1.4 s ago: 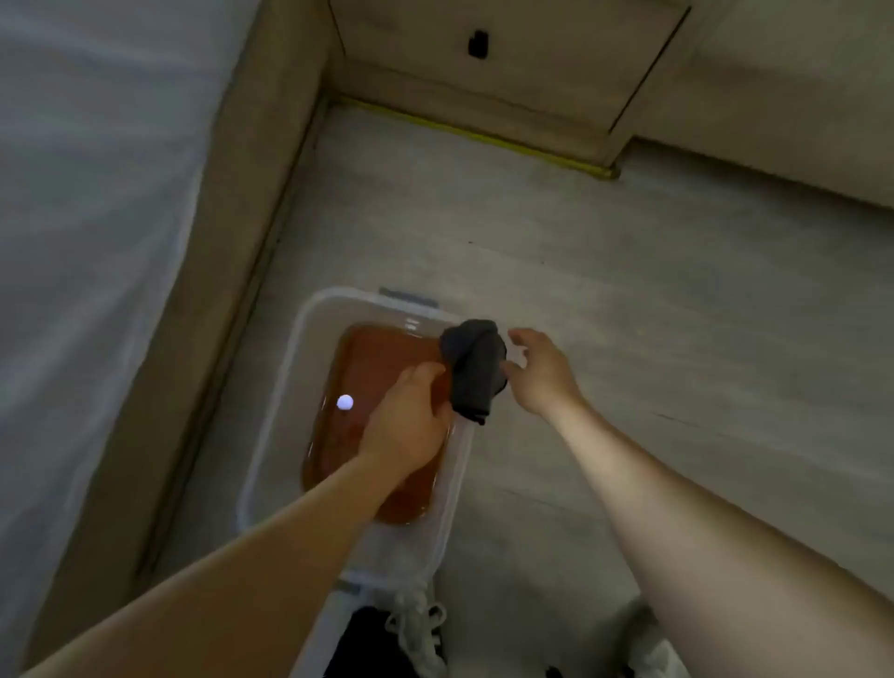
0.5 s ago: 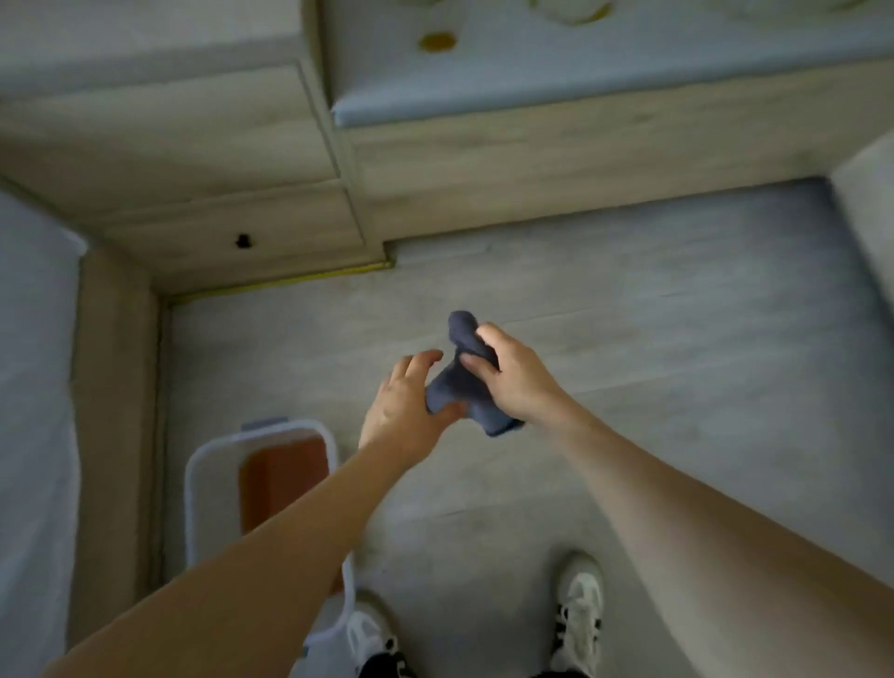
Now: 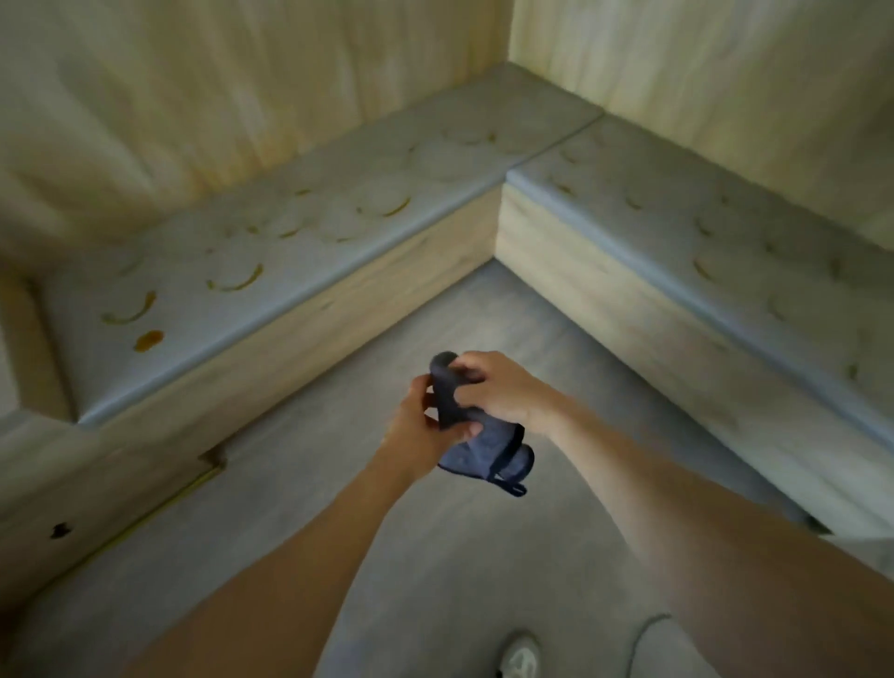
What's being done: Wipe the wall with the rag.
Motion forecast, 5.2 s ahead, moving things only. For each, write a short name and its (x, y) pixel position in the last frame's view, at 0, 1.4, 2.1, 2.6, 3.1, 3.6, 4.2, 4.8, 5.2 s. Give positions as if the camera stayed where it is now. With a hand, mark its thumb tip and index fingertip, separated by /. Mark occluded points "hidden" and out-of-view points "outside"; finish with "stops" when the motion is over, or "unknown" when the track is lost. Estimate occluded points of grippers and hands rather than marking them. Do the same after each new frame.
dark gray rag: (475, 431) outside outside outside outside outside outside outside outside
left hand: (481, 430)/(448, 380) outside outside outside outside outside outside outside outside
right hand: (455, 395)/(446, 393) outside outside outside outside outside outside outside outside

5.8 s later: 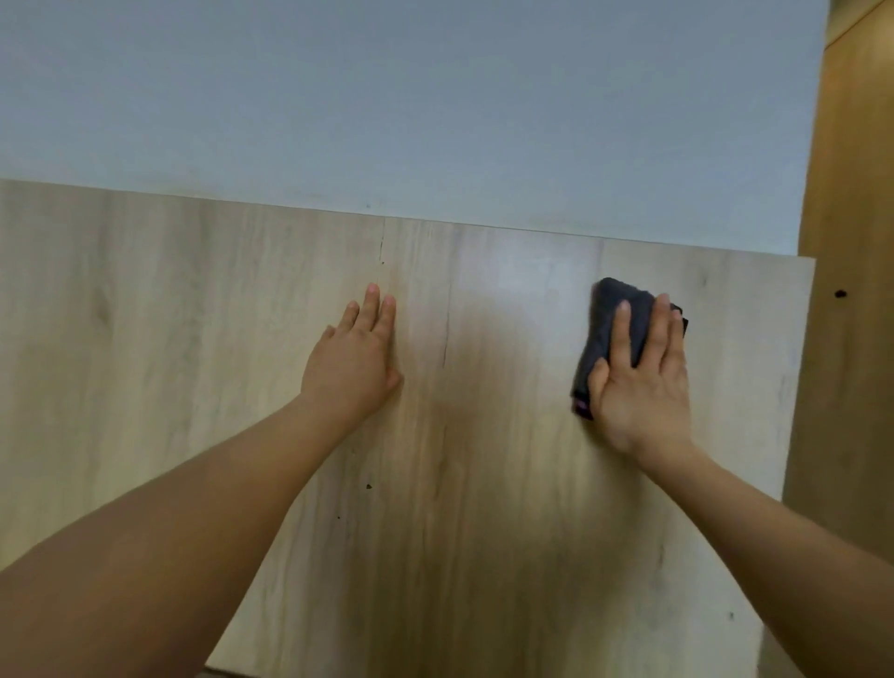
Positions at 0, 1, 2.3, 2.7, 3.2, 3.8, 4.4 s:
dark gray rag: (623, 341) (701, 438) (705, 474) (633, 470) (557, 444) (487, 463) (447, 432)
left hand: (395, 360)/(385, 288) (532, 417)/(544, 353) (529, 490)/(542, 407) (518, 498)/(526, 415) (411, 500)/(413, 421) (389, 505)/(408, 430) (363, 478)/(365, 406)
right hand: (605, 357)/(637, 305) (687, 449)/(700, 392) (676, 487)/(707, 434) (614, 483)/(643, 428) (535, 473)/(550, 410) (466, 482)/(469, 427) (437, 441)/(434, 389)

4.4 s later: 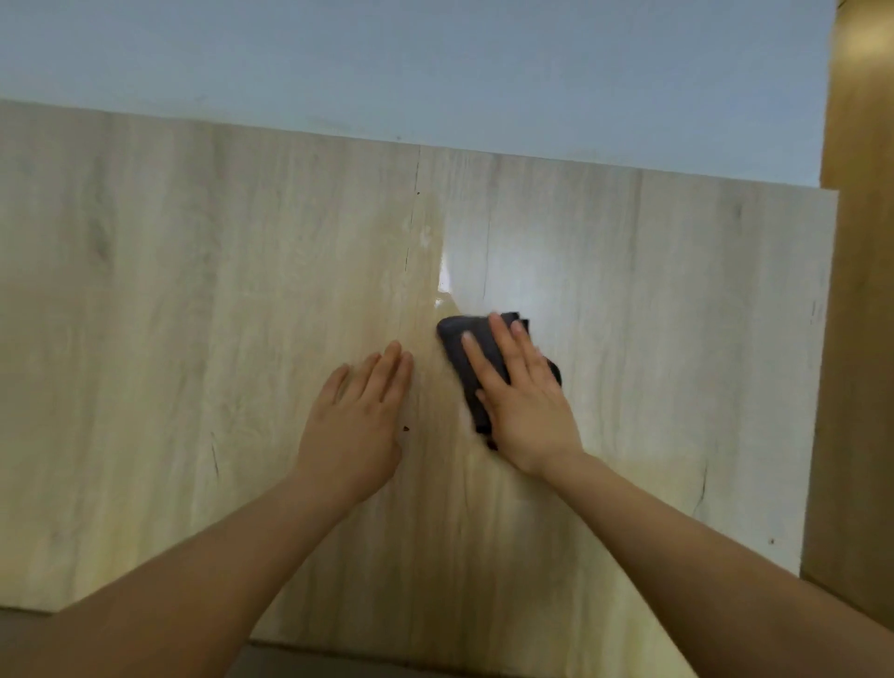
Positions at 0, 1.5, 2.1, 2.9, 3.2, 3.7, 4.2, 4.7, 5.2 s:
dark gray rag: (492, 366) (696, 465) (750, 505) (673, 555) (759, 575) (743, 571) (577, 552) (502, 540) (484, 507)
left hand: (404, 417)/(407, 339) (497, 500)/(522, 426) (496, 524)/(509, 435) (614, 557)/(648, 479) (607, 572)/(638, 488) (527, 620)/(565, 520) (427, 610)/(452, 515) (355, 629)/(396, 522) (335, 618)/(376, 513)
right hand: (479, 379)/(479, 320) (665, 469)/(712, 425) (713, 502)/(766, 465) (648, 596)/(673, 515) (740, 595)/(775, 524) (734, 593)/(760, 519) (585, 596)/(578, 505) (505, 591)/(502, 503) (477, 560)/(489, 478)

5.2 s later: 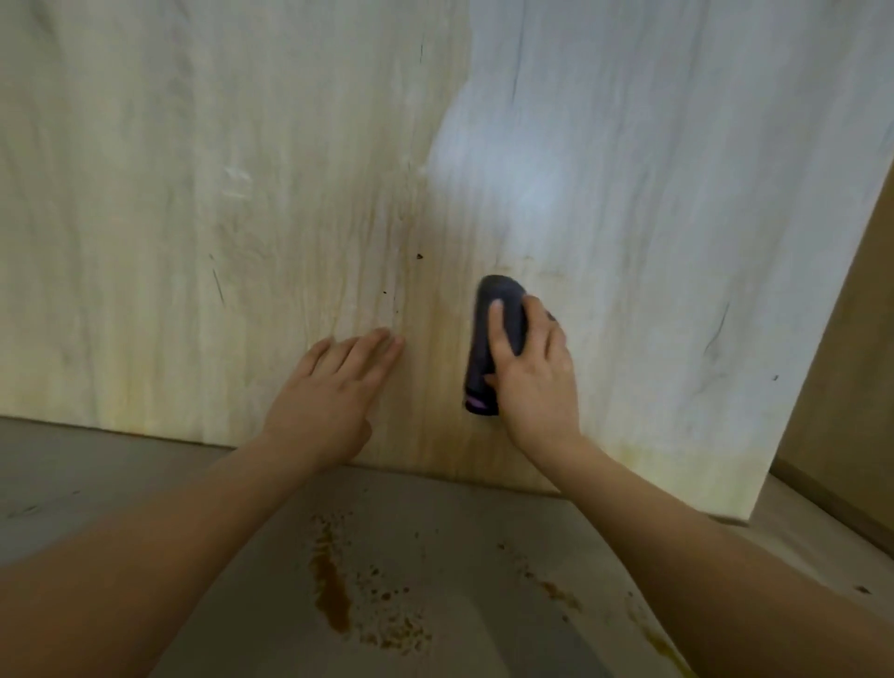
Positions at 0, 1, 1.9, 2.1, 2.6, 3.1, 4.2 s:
dark gray rag: (497, 343) (463, 301) (425, 399) (567, 415) (576, 436) (664, 463) (758, 482)
left hand: (353, 432)/(389, 344) (344, 395)/(368, 308) (347, 415)/(383, 342) (391, 439)/(436, 377) (439, 467)/(487, 410) (591, 467)/(595, 446) (598, 480)/(644, 447)
right hand: (488, 391)/(504, 314) (486, 345)/(456, 283) (450, 437)/(410, 387) (601, 476)/(564, 400) (589, 435)/(587, 406) (673, 449)/(677, 405) (780, 480)/(771, 445)

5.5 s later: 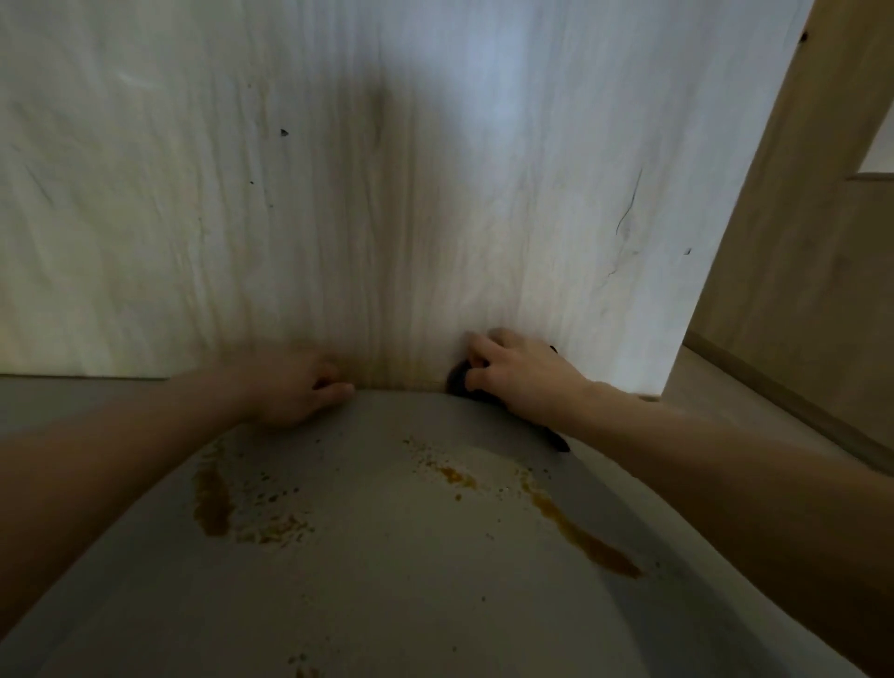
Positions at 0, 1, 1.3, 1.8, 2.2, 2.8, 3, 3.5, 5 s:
dark gray rag: (482, 384) (415, 371) (358, 372) (349, 368) (284, 362) (288, 211) (296, 193) (376, 120) outside
left hand: (357, 387)/(331, 401) (267, 383)/(267, 387) (271, 385)/(275, 384) (268, 388)/(272, 386) (263, 389)/(270, 381) (270, 192)/(242, 148) (306, 198)/(247, 139) (414, 148)/(387, 53) outside
right hand: (485, 386)/(462, 372) (456, 391)/(406, 377) (392, 386)/(352, 377) (387, 382)/(348, 373) (297, 361)/(257, 350) (289, 232)/(242, 146) (334, 186)/(298, 118) (485, 105)/(461, 49) outside

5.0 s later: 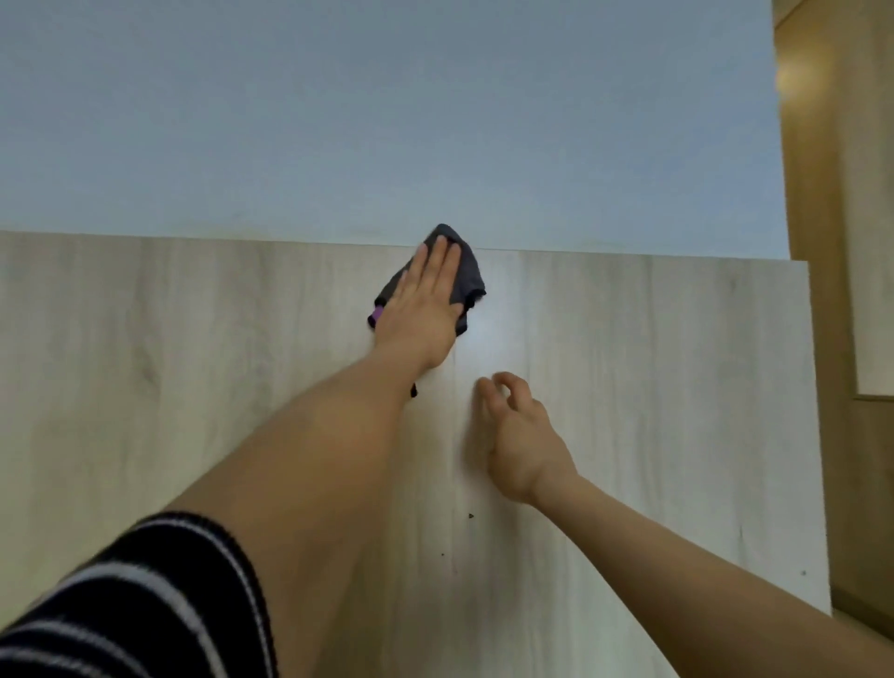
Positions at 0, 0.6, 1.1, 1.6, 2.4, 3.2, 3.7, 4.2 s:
dark gray rag: (434, 284) (234, 282) (330, 299) (360, 356) (411, 418) (201, 426) (301, 444) (413, 506)
left hand: (454, 295)/(445, 237) (251, 276)/(202, 233) (348, 313)/(336, 255) (384, 372)/(372, 317) (432, 438)/(435, 383) (228, 421)/(172, 392) (322, 462)/(293, 410) (422, 535)/(433, 477)
right hand: (503, 443)/(482, 372) (455, 416)/(448, 348) (458, 415)/(448, 344) (456, 426)/(447, 351) (490, 469)/(481, 396) (450, 482)/(441, 405) (488, 522)/(474, 443) (515, 578)/(501, 489)

